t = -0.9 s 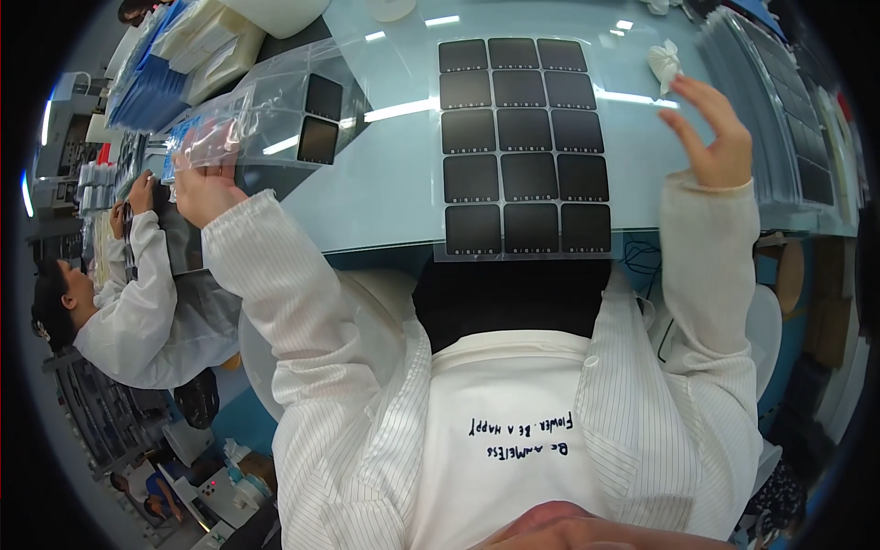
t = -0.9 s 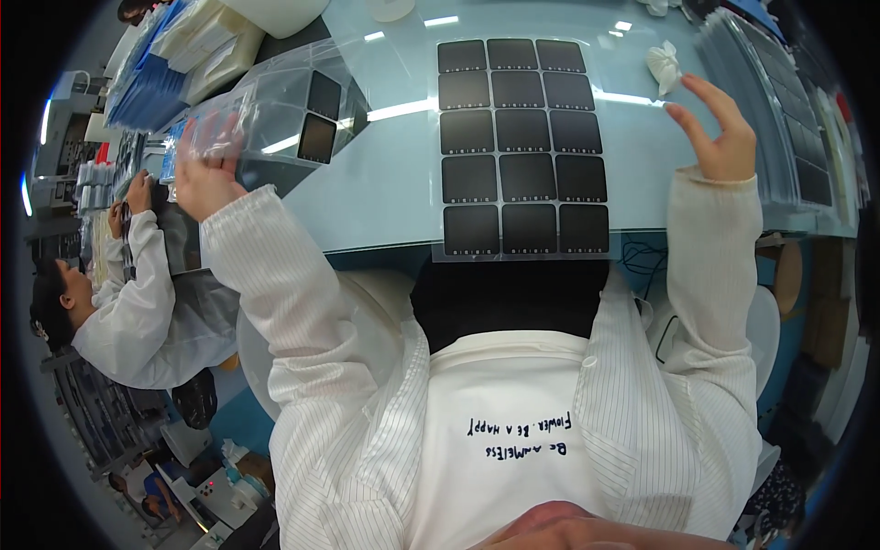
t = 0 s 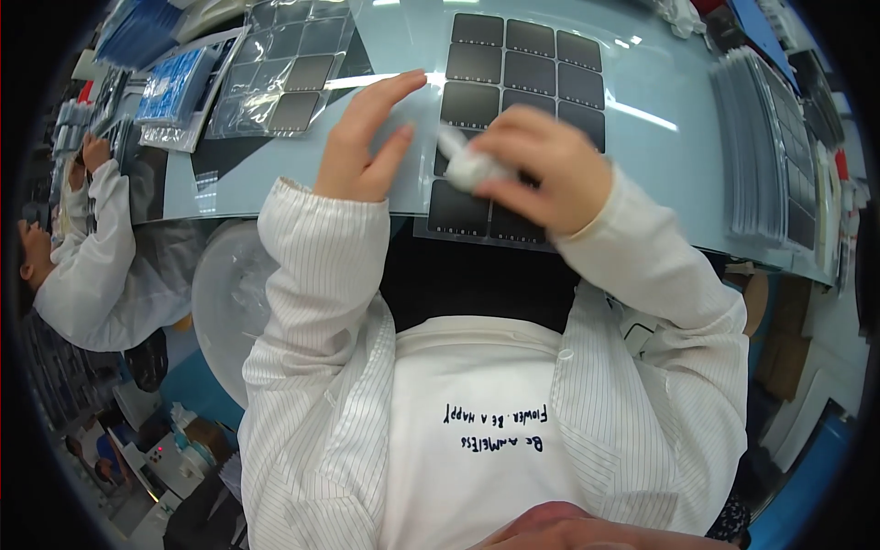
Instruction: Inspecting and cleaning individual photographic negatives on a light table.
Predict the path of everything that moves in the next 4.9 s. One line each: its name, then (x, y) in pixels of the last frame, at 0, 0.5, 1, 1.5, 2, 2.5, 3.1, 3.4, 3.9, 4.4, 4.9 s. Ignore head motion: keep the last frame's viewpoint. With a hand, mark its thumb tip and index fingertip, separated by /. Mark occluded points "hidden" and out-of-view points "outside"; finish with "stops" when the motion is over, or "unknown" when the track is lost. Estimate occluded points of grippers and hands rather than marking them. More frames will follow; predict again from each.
crumpled white cleaning cloth: (470, 165) (480, 212) (542, 152) (511, 172) (480, 193) (463, 183) (444, 172) (567, 153) (554, 187) (603, 111) (613, 84)
left hand: (403, 127)/(418, 85) (417, 133)/(432, 89) (409, 121)/(422, 74) (407, 109)/(417, 61) (406, 113)/(415, 65) (408, 114)/(417, 64) (404, 114)/(412, 71) (411, 114)/(417, 71) (399, 118)/(415, 78) (400, 136)/(420, 94) (421, 157)/(442, 108)
right hand: (502, 174)/(492, 135) (509, 199)/(499, 167) (537, 190)/(537, 154) (567, 130)/(583, 107) (516, 166)/(531, 141) (476, 136)/(499, 119) (450, 198)/(464, 162) (565, 168)/(579, 141) (565, 198)/(564, 163) (595, 137)/(600, 108) (612, 117)/(615, 92)

